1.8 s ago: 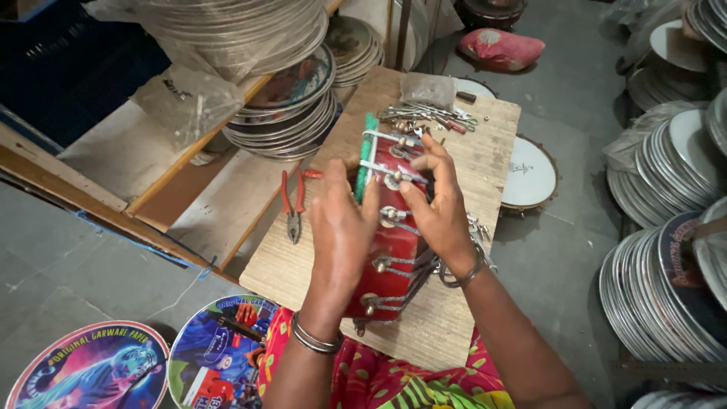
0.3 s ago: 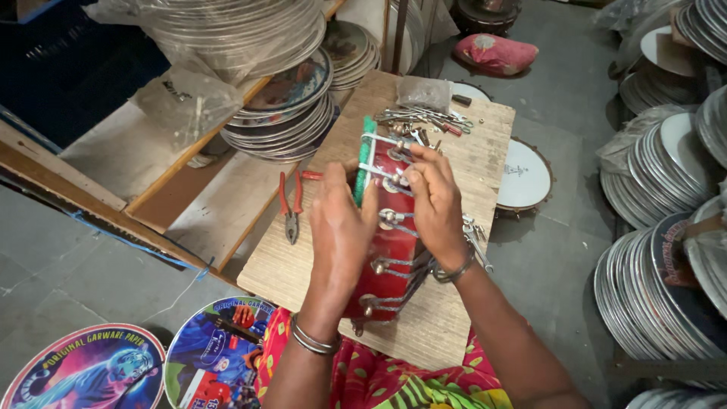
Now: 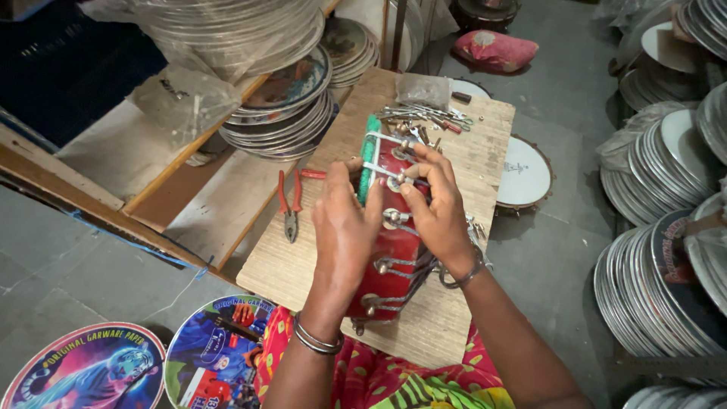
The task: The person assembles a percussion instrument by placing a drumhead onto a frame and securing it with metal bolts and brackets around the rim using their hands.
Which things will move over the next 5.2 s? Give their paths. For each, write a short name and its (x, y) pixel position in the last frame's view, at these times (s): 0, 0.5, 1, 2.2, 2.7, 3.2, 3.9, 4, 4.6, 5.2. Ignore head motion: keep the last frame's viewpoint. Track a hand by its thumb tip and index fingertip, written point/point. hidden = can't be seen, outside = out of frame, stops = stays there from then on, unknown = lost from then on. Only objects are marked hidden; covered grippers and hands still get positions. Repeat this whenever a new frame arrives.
red drum with green-rimmed head: (391, 233) (391, 233) (391, 231) (386, 238) (386, 236) (391, 237) (393, 238) (393, 238) (391, 233) (383, 210)
left hand: (376, 183)/(357, 164) (378, 182)/(357, 164) (377, 180)/(357, 165) (368, 182)/(348, 171) (369, 185)/(349, 172) (368, 185)/(346, 166) (374, 191)/(353, 180) (373, 189)/(352, 176) (374, 180)/(351, 168) (354, 275)/(338, 250)
right hand: (408, 186)/(409, 176) (407, 189)/(407, 175) (410, 182)/(410, 173) (394, 229)/(400, 213) (392, 230)/(399, 214) (404, 214)/(403, 199) (406, 192)/(408, 184) (405, 188)/(407, 180) (406, 186)/(409, 175) (414, 154)/(418, 149)

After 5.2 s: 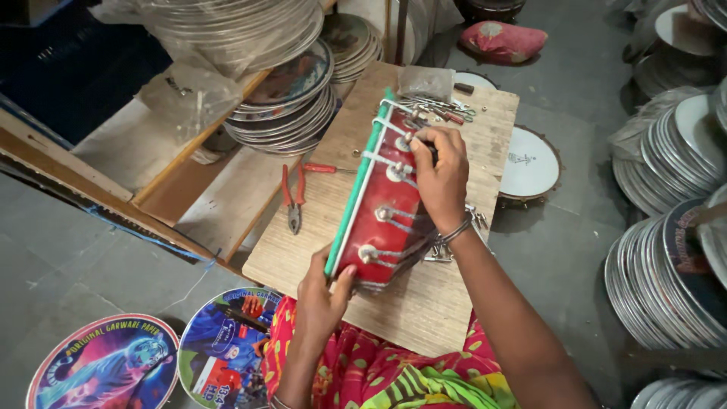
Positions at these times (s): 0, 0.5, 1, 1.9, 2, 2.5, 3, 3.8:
red drum with green-rimmed head: (384, 199) (381, 208) (372, 221) (388, 209) (390, 211) (386, 212) (382, 212) (392, 256)
metal hook bolt: hidden hidden hidden hidden hidden hidden (468, 259) (442, 154)
left hand: (355, 264)/(339, 240) (331, 276)/(324, 268) (324, 227)/(309, 204) (342, 184)/(331, 150) (341, 186)/(329, 153) (343, 188)/(328, 154) (335, 196)/(322, 161) (334, 270)/(342, 231)
right hand: (415, 143)/(418, 137) (418, 145)/(420, 132) (420, 154)/(410, 151) (467, 267)/(463, 260) (464, 268)/(458, 260) (452, 275)/(451, 272) (471, 262)/(473, 262) (440, 153)/(434, 121)

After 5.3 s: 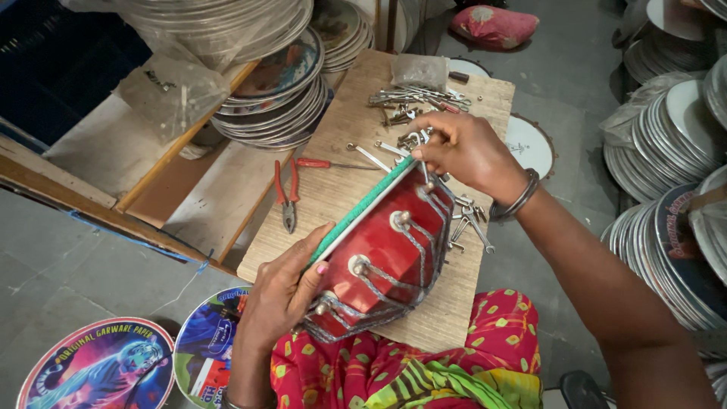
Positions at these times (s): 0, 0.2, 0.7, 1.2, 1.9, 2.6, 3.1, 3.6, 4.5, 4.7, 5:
red drum with green-rimmed head: (383, 252) (381, 252) (376, 249) (367, 234) (363, 237) (347, 232) (351, 229) (356, 231) stops
metal hook bolt: (424, 162) (421, 165) (413, 164) (398, 150) (381, 150) (341, 143) (340, 137) (335, 135) (343, 136) stops
small metal nut: hidden hidden hidden hidden hidden hidden (447, 171) (370, 141) stops
left hand: (323, 265)/(326, 224) (323, 264)/(324, 224) (317, 260)/(319, 222) (308, 241)/(308, 204) (365, 155)/(369, 129) (330, 155)/(327, 135) (328, 149)/(319, 135) (327, 147)/(311, 136) (333, 146)/(312, 140) stops
right hand: (415, 155)/(408, 133) (414, 158)/(404, 138) (422, 153)/(409, 150) (422, 172)/(415, 162) (438, 175)/(429, 166) (454, 218)/(449, 214) (449, 176)/(446, 171) (377, 145)/(374, 134) (379, 144)/(374, 139) (377, 149)/(375, 140) (375, 150)/(374, 144)

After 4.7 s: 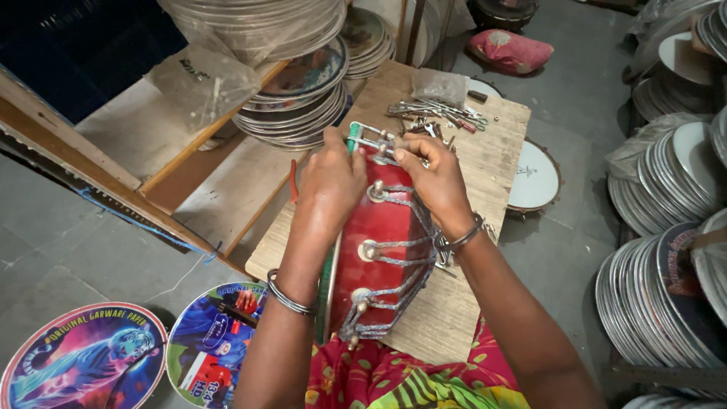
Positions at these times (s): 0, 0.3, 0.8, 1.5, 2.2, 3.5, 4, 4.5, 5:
red drum with green-rimmed head: (377, 233) (378, 233) (379, 232) (380, 232) (383, 233) (385, 237) (383, 236) (390, 236) (401, 235)
metal hook bolt: (367, 142) (368, 143) (367, 142) (370, 142) (375, 145) (378, 147) (379, 147) (390, 147) (401, 145)
small metal nut: (394, 151) (394, 152) (393, 150) (396, 150) (399, 155) (401, 158) (401, 155) (416, 157) (426, 155)
left hand: (358, 151)/(339, 144) (358, 152)/(340, 145) (357, 152)/(341, 144) (359, 151)/(343, 145) (366, 154)/(348, 147) (369, 159)/(353, 150) (369, 158)/(354, 151) (381, 159)/(363, 151) (391, 154)/(375, 147)
right hand: (399, 157)/(398, 148) (396, 158)/(396, 152) (399, 151)/(398, 149) (402, 150)/(400, 149) (405, 161)/(406, 155) (404, 165)/(405, 159) (409, 154)/(406, 157) (421, 164)/(416, 156) (429, 162)/(433, 159)

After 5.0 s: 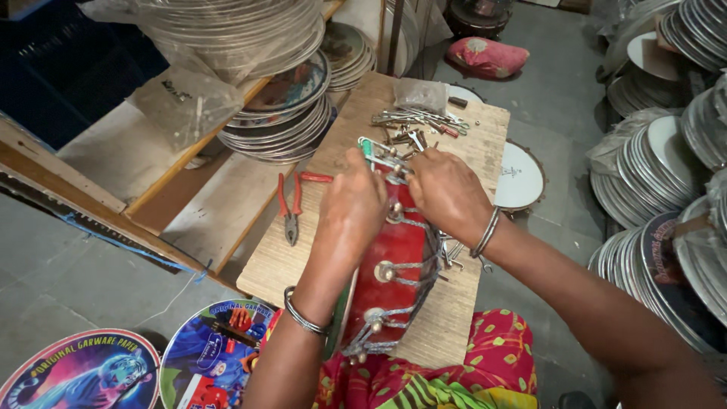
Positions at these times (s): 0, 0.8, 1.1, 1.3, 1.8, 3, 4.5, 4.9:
right hand: (412, 177)/(416, 174) (411, 182)/(410, 171) (410, 178)/(406, 174) (407, 174)/(402, 172) (405, 170)/(403, 168) (406, 179)/(406, 177) stops

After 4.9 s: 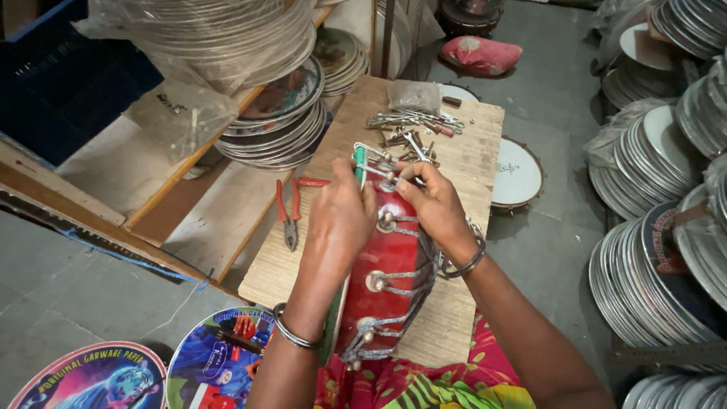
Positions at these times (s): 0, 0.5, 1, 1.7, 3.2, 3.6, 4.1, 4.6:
right hand: (401, 182)/(399, 180) (405, 179)/(398, 178) (403, 187)/(405, 177) (406, 182)/(402, 176) (397, 188)/(396, 178) (391, 187)/(395, 176) (401, 179)/(389, 168) (410, 177)/(392, 167)

